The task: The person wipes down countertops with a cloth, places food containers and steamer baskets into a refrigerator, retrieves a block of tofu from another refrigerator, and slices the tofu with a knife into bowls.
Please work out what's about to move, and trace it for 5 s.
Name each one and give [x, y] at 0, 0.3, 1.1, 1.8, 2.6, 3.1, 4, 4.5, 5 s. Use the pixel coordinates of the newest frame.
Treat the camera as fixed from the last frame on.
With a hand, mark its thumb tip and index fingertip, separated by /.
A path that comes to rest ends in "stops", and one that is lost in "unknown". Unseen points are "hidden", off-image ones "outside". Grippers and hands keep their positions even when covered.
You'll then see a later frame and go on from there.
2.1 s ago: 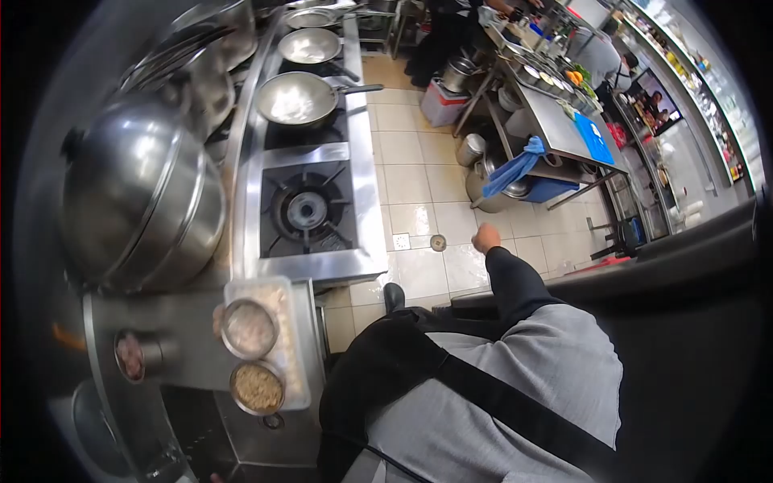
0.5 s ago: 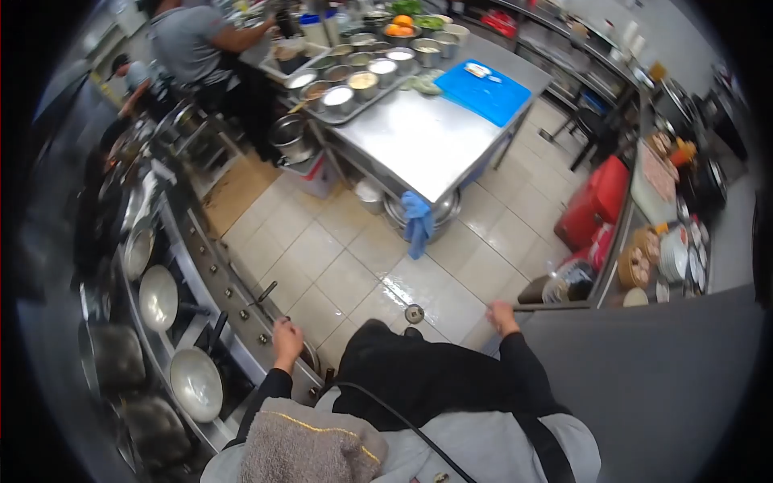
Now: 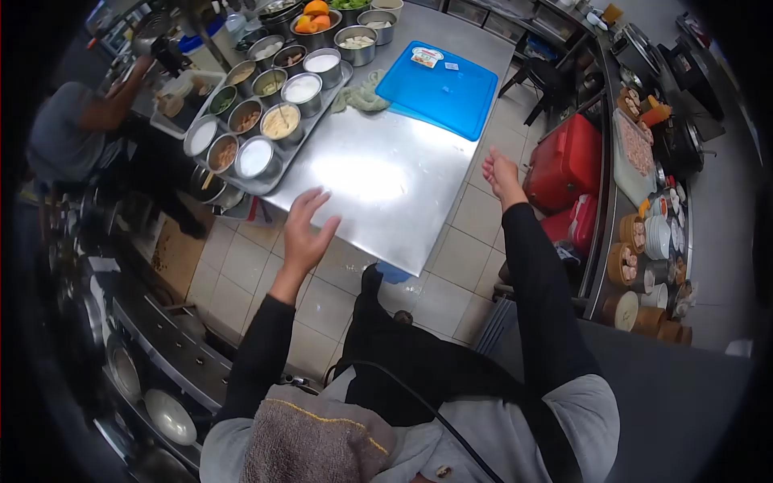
blue plastic lid: [437, 88] [439, 90] [533, 253] [555, 214] [637, 139] [651, 146] [641, 149] [645, 143] [665, 195]
clear plastic food container: [634, 147] [634, 147] [634, 147] [634, 147] [634, 147] [634, 147] [633, 151] [640, 143] [655, 198]
pale green cloth: [360, 97] [360, 97] [389, 143] [373, 139] [433, 56] stops
left hand: [336, 219]/[328, 198] [370, 99]/[366, 85] [395, 161]/[398, 138] [390, 152]/[380, 131] [544, 66]/[542, 67] [630, 114]/[631, 113] [620, 112]/[617, 117] [629, 107]/[625, 117] [656, 147]/[655, 173]
right hand: [491, 149]/[488, 155] [476, 125]/[480, 134] [548, 328]/[547, 321] [580, 276]/[577, 269] [638, 197]/[636, 197] [644, 174]/[641, 180] [636, 167]/[627, 172] [647, 149]/[641, 155] [641, 163]/[637, 190]

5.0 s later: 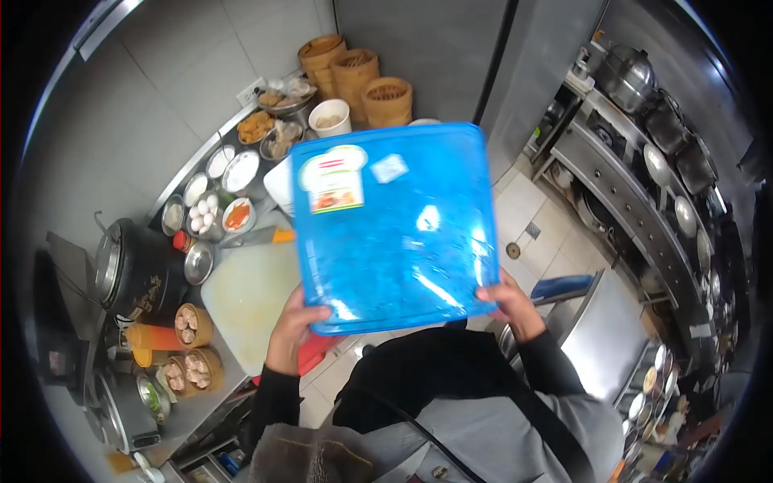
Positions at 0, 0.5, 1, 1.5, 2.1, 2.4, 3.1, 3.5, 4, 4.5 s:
blue plastic lid: [394, 227] [595, 227] [631, 180] [631, 123] [619, 95] [632, 90] outside outside outside outside
clear plastic food container: [394, 235] [591, 232] [631, 179] [632, 122] [616, 98] [625, 94] outside outside outside outside
gray refrigerator door: hidden hidden hidden [575, 3] [657, 76] [681, 108] [690, 135] [669, 134] [630, 160] [637, 100]
left hand: [327, 311]/[330, 270] [587, 145]/[585, 166] [614, 83]/[600, 64] [607, 47]/[595, 29] [672, 109]/[664, 102] [703, 177]/[699, 172] [709, 239]/[722, 267] [705, 261]/[709, 293] [694, 305]/[687, 318] [685, 157]/[684, 146]
right hand: [480, 294]/[460, 261] [609, 294]/[605, 275] [645, 219]/[640, 214] [650, 148]/[644, 146] [642, 112]/[629, 104] [644, 99]/[631, 92] outside outside outside [604, 124]/[588, 119]

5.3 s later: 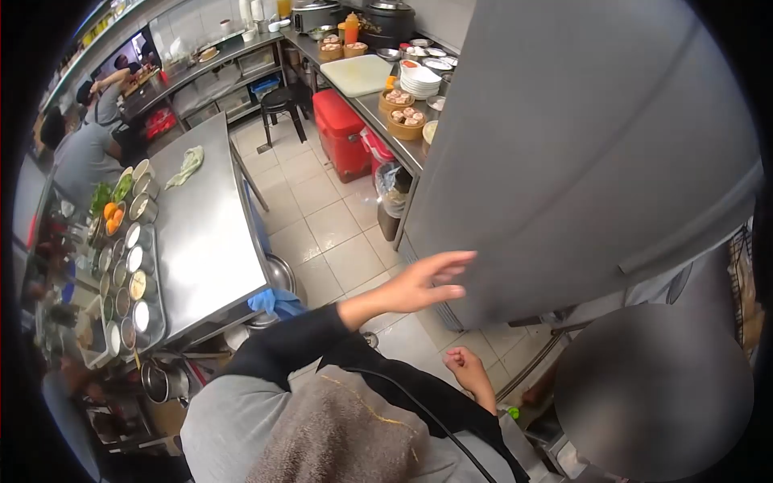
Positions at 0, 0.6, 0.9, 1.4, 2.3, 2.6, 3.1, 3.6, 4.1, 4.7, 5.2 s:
pale green cloth: [186, 165] [186, 165] [190, 172] [282, 72] [354, 72] [349, 94] [348, 86] [332, 73] [336, 58] stops
bamboo steamer basket with dumplings: [355, 50] [355, 50] [355, 50] [355, 50] [355, 50] [355, 50] [355, 50] [355, 50] [355, 50] [354, 40] [334, 31]
left hand: [455, 292]/[467, 254] [285, 169]/[282, 165] [206, 149]/[190, 151] [284, 64]/[283, 64] [349, 73]/[354, 69] [345, 85]/[353, 82] [341, 76]/[351, 74] [329, 63]/[333, 65] [320, 43]/[323, 37] [308, 36]/[311, 32] [318, 37]/[324, 35]
right hand: [448, 359]/[449, 355] [382, 201]/[385, 201] [365, 148]/[366, 149] [357, 81]/[359, 83] [337, 93]/[341, 96] [326, 106]/[329, 110] [327, 101]/[330, 104] [330, 93]/[334, 95] [336, 45]/[338, 45] [346, 42]/[350, 40] [329, 34]/[333, 31]

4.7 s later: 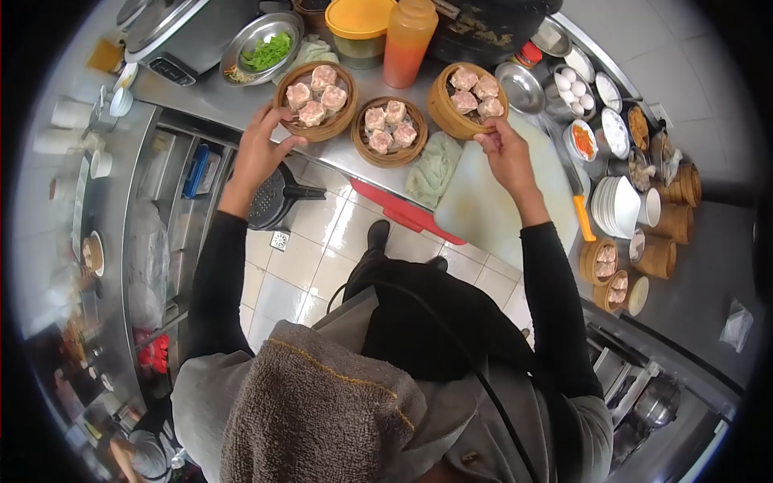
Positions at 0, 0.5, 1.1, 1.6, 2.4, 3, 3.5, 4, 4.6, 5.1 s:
pale green cloth: [434, 169] [434, 169] [434, 169] [434, 169] [434, 169] [434, 169] [434, 169] [434, 169] [446, 156] [409, 105]
bamboo steamer basket with dumplings: [315, 100] [388, 130] [384, 138] [529, 212] [561, 230] stops
bamboo steamer basket with dumplings: [390, 130] [390, 130] [381, 151] [505, 211] [538, 228] stops
bamboo steamer basket with dumplings: [469, 100] [419, 108] [389, 112] [554, 203] [586, 232] stops
bamboo steamer basket with dumplings: [612, 291] [612, 291] [612, 291] [612, 291] [615, 308] [606, 227] [610, 234] stops
bamboo steamer basket with dumplings: [600, 261] [600, 261] [600, 261] [600, 261] [600, 261] [600, 261] [605, 273] [632, 231] [635, 233] [637, 239]
left hand: [305, 140]/[292, 115] [350, 134]/[350, 103] [351, 100]/[370, 101] [542, 177]/[532, 177] [589, 188]/[576, 177] [625, 200]/[611, 198] [615, 189]/[602, 191] [636, 201]/[625, 198] [454, 173]/[464, 150] [398, 118]/[396, 101]
right hand: [478, 138]/[485, 128] [443, 154]/[447, 135] [438, 106]/[407, 119] [610, 236]/[571, 211] [604, 328]/[614, 325] [621, 286]/[632, 274] [594, 296]/[606, 294] [635, 300]/[653, 281] [619, 277]/[649, 260] [618, 277]/[645, 259]

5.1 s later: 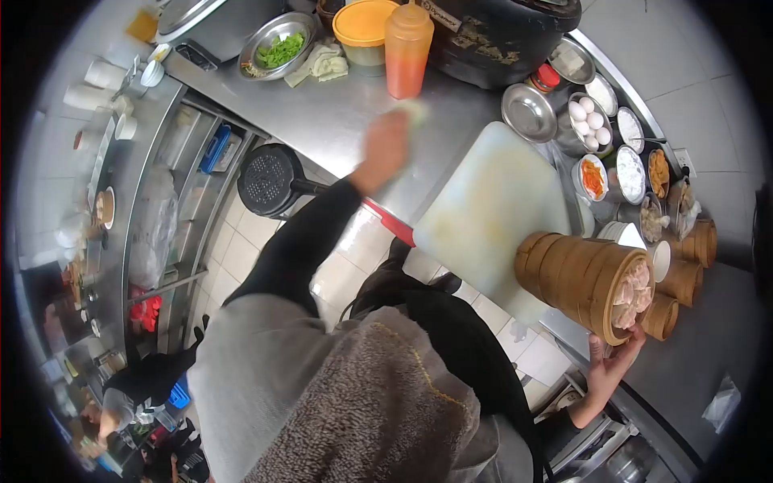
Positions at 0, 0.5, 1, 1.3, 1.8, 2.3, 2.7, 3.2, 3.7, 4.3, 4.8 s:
pale green cloth: [407, 117] [336, 115] [440, 148] [440, 148] [440, 148] [440, 148] [440, 148] [451, 131] [606, 334] [594, 326] hidden
bamboo steamer basket with dumplings: [552, 268] [552, 268] [552, 268] [550, 277] [484, 431] outside stops
bamboo steamer basket with dumplings: [531, 262] [531, 262] [524, 268] [526, 266] [476, 410] [436, 479] stops
bamboo steamer basket with dumplings: [574, 277] [574, 277] [574, 277] [572, 288] [492, 450] outside stops
bamboo steamer basket with dumplings: [597, 285] [597, 285] [597, 285] [589, 290] [497, 462] outside stops
bamboo steamer basket with dumplings: [626, 296] [625, 296] [605, 275] [605, 267] [535, 454] outside stops
metal cup of pale food pieces: [632, 300] [632, 300] [632, 300] [632, 300] [632, 300] [632, 300] [632, 300] [632, 300] [632, 300] [632, 300] [599, 325]
left hand: [392, 130]/[393, 113] [357, 124]/[352, 110] [560, 206]/[548, 199] [583, 239]/[569, 250] [540, 432]/[532, 427] outside [521, 460]/[533, 457] [435, 138]/[460, 127] [606, 327]/[625, 320] [609, 347]/[605, 338] [594, 317]/[598, 314]
right hand: [593, 335]/[631, 321] [592, 338]/[630, 322] [604, 323]/[571, 300] [612, 326]/[586, 289] [523, 469]/[525, 441] outside [431, 482]/[422, 476] [500, 437]/[497, 439] [496, 429]/[492, 431] [511, 437]/[507, 437] [545, 436]/[544, 434]

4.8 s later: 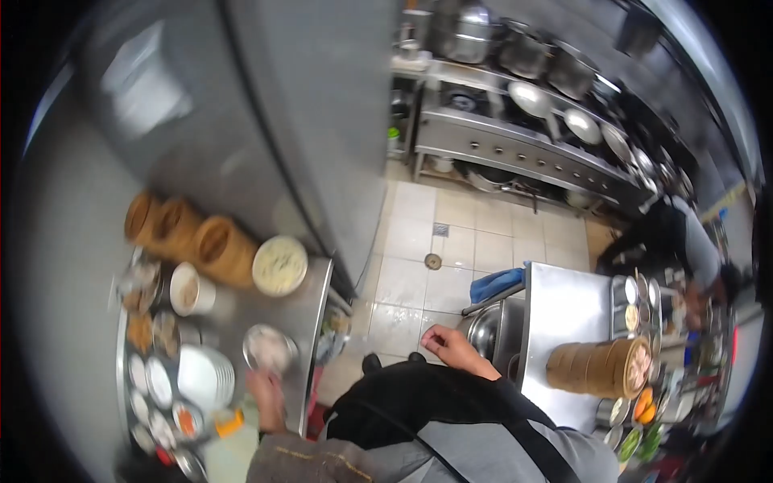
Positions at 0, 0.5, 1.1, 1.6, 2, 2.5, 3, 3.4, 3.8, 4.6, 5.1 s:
gray refrigerator door: hidden hidden hidden [409, 7] [515, 16] [560, 92] [473, 164] [459, 109] stops
metal cup of pale food pieces: [268, 350] [416, 232] [464, 138] [474, 101] [457, 94] [452, 116] [441, 81] [456, 100] stops
left hand: [264, 368]/[259, 364] [398, 248]/[393, 240] [433, 66]/[414, 55] [419, 11]/[407, 2] [546, 53]/[530, 46] [609, 153]/[640, 171] [571, 214]/[587, 234] [441, 132]/[430, 131] [424, 104]/[416, 100] [435, 155]/[433, 161] [419, 135]/[418, 137]
right hand: [423, 343]/[424, 340] [436, 257]/[439, 240] [471, 153]/[479, 147] [482, 110]/[487, 107] [471, 98]/[469, 90] [465, 113]/[460, 106] [452, 89]/[455, 84] [470, 106]/[469, 100] [465, 85]/[464, 81] [424, 62]/[423, 69] [422, 66]/[421, 69]

